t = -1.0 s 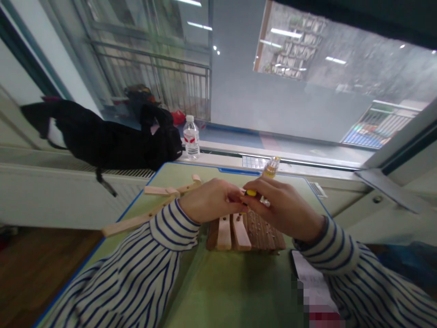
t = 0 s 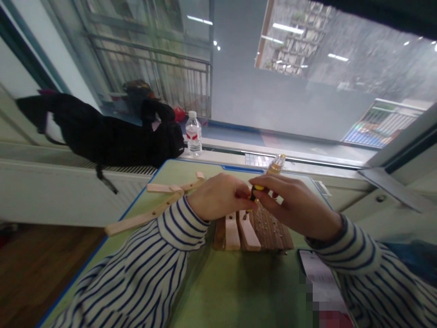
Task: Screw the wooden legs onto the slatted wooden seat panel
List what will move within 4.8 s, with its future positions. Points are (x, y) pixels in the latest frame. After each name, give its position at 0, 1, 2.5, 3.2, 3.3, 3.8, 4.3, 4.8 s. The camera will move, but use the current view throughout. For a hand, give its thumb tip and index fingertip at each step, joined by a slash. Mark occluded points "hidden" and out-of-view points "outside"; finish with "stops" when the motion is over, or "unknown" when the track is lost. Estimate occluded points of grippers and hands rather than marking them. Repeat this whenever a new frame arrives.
right hand: (260, 195)/(249, 187) (255, 198)/(251, 190) (255, 200)/(249, 187) (254, 201)/(243, 190) (254, 201)/(243, 191) (253, 202)/(243, 191) (255, 200)/(244, 189) (258, 199)/(253, 188)

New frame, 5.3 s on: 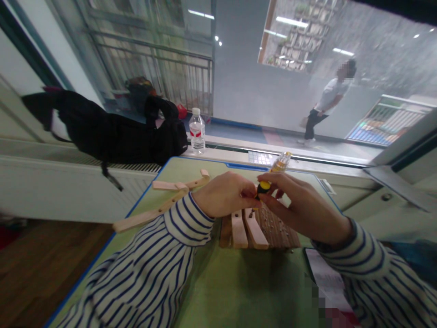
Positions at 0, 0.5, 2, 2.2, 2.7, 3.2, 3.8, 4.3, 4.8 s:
right hand: (266, 200)/(258, 183) (266, 198)/(257, 187) (265, 200)/(259, 191) (266, 200)/(259, 190) (265, 201)/(253, 186) (267, 201)/(258, 191) (267, 201)/(260, 190) (267, 202)/(255, 193) (265, 204)/(261, 193)

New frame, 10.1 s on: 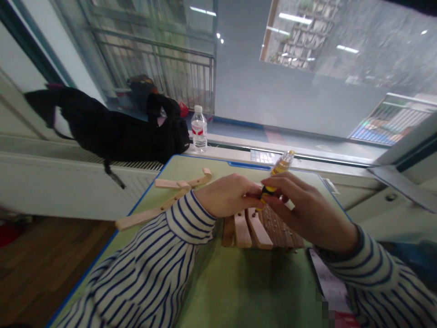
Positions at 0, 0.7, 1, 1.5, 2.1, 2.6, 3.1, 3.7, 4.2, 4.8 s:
right hand: (270, 202)/(261, 191) (267, 201)/(267, 190) (265, 203)/(257, 181) (268, 202)/(261, 192) (268, 203)/(266, 192) (269, 203)/(256, 193) (267, 205)/(262, 192) (268, 200)/(265, 189) (269, 201)/(257, 193) (269, 202)/(263, 191)

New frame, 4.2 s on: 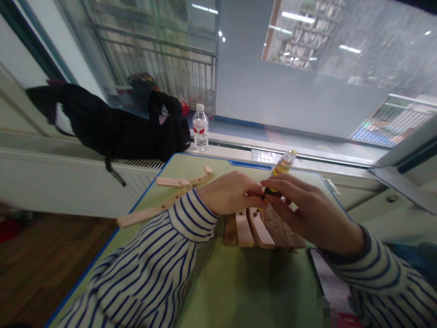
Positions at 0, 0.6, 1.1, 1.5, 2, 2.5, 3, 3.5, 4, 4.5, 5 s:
left hand: (268, 205)/(261, 207) (271, 204)/(273, 208) (266, 204)/(259, 207) (265, 206)/(259, 208) (269, 205)/(267, 210) (267, 205)/(257, 209) (265, 206)/(259, 208) (268, 206)/(262, 210) stops
right hand: (273, 201)/(261, 193) (273, 202)/(267, 191) (267, 204)/(262, 177) (271, 203)/(258, 189) (270, 202)/(264, 189) (265, 204)/(259, 190) (269, 204)/(257, 191) (270, 204)/(266, 192) (271, 204)/(268, 194) stops

